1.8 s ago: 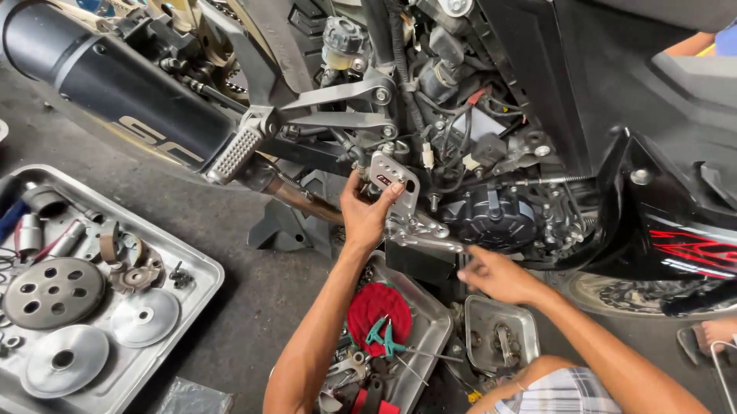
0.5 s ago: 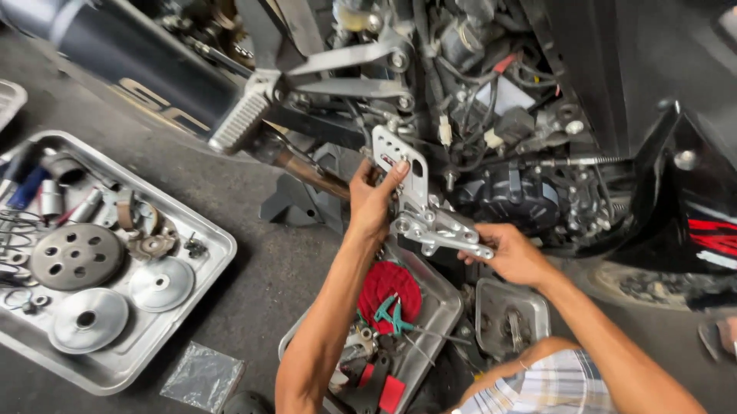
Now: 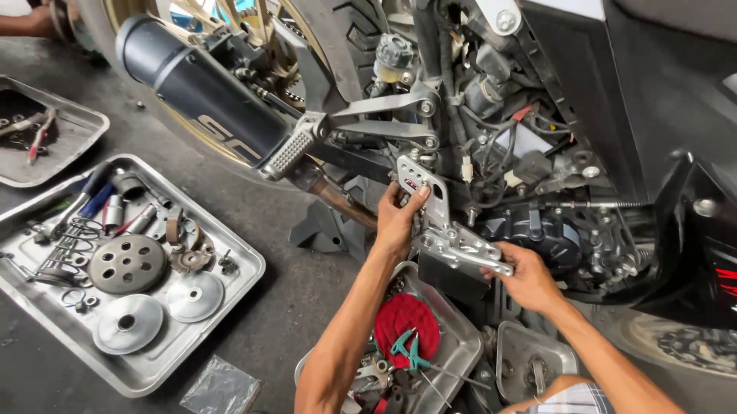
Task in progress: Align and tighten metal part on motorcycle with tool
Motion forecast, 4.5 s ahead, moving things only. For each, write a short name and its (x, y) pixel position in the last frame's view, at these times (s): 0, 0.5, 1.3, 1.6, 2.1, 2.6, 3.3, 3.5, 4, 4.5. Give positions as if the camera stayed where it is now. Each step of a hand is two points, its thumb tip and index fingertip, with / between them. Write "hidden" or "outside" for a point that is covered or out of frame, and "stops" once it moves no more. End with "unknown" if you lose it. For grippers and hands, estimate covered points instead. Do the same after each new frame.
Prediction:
silver rearset footpeg bracket: (435, 221) (439, 225) (435, 215) (431, 207) (429, 204) (427, 206) (420, 236) (411, 236) (408, 234) (431, 210)
left hand: (424, 187)/(412, 184) (431, 196)/(414, 190) (429, 191)/(410, 189) (433, 180)/(415, 177) (430, 178)/(412, 171) (429, 179)/(412, 172) (418, 217)/(402, 203) (411, 223)/(396, 201) (410, 219)/(395, 197) (438, 187)/(416, 179)
right hand: (490, 267)/(483, 252) (479, 274)/(472, 250) (457, 256)/(459, 228) (450, 249)/(453, 219) (446, 243)/(448, 213) (442, 245)/(446, 216) (458, 196)/(450, 176) (435, 177)/(430, 162) (465, 203)/(462, 194) (455, 234)/(460, 200)

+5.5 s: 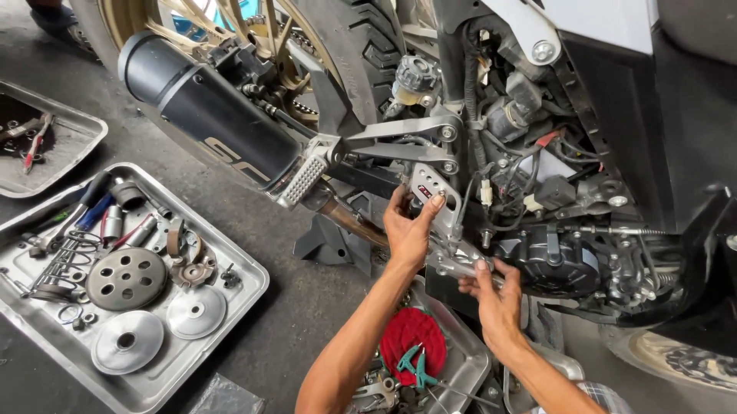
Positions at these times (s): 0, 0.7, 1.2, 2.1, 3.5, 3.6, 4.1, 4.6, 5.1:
left hand: (440, 196)/(411, 180) (440, 196)/(423, 182) (430, 196)/(416, 182) (444, 206)/(398, 169) (441, 207)/(397, 164) (440, 208)/(398, 165) (405, 191)/(405, 173) (408, 192)/(405, 171) (413, 196)/(405, 170)
right hand: (481, 264)/(492, 261) (476, 262)/(498, 257) (479, 260)/(500, 255) (477, 262)/(500, 260) (473, 259)/(496, 256) stops

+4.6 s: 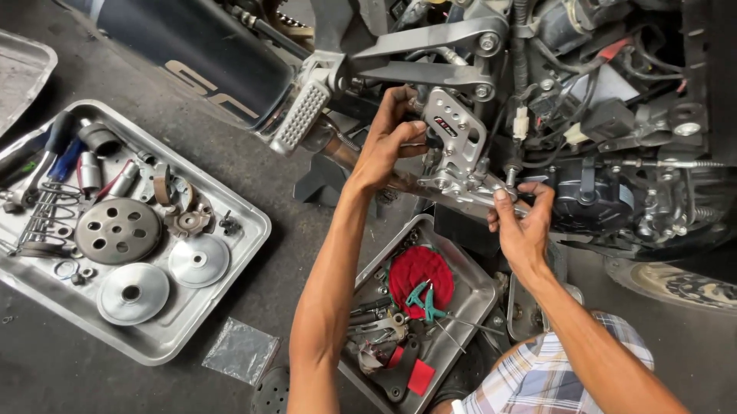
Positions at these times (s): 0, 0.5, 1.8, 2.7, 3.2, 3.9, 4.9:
silver rearset footpeg bracket: (461, 155) (457, 158) (451, 169) (460, 177) (462, 176) (439, 204) (415, 233)
left hand: (423, 124)/(419, 98) (430, 129)/(419, 96) (438, 141)/(418, 109) (471, 150)/(429, 121) (470, 149)/(430, 130) (456, 181)/(421, 138) (429, 191)/(412, 148)
right hand: (502, 192)/(522, 185) (496, 195)/(522, 190) (489, 200)/(511, 195) (495, 192)/(500, 189) (501, 192)/(504, 193) (461, 229)/(459, 233) (444, 274)/(440, 250)

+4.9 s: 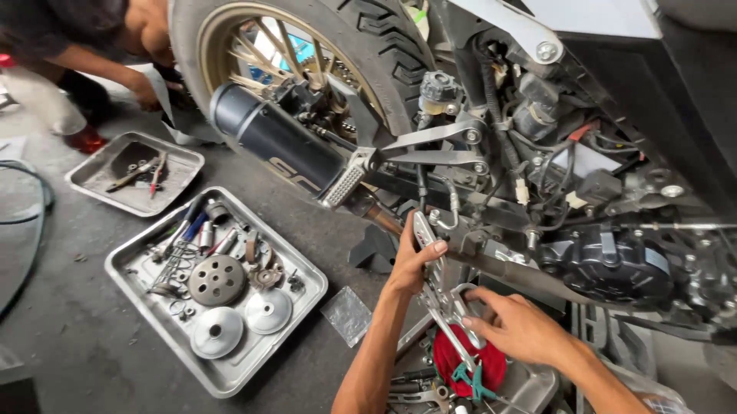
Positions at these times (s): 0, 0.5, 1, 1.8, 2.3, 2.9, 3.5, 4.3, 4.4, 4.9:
silver rearset footpeg bracket: (438, 282) (429, 262) (432, 269) (437, 279) (446, 276) (451, 277) (443, 264) (462, 256) (457, 256) (463, 259)
teal T-handle hex key: (478, 388) (478, 388) (478, 388) (478, 388) (478, 388) (478, 388) (478, 388) (492, 372) stops
left hand: (444, 243)/(435, 213) (430, 235)/(424, 213) (435, 235)/(429, 216) (441, 240)/(432, 207) (454, 240)/(435, 213) (460, 240)/(435, 209) (456, 240)/(413, 203) (464, 234)/(443, 203) (465, 234)/(428, 196) (469, 235)/(446, 207)

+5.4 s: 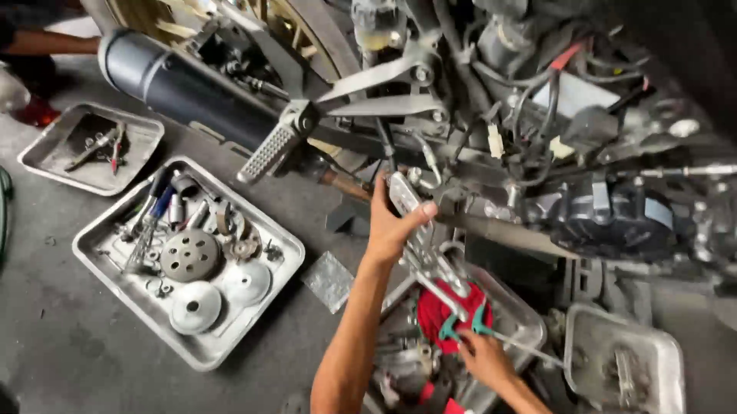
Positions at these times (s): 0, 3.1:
teal T-handle hex key: (449, 329) (428, 321)
right hand: (459, 344)/(456, 330) outside

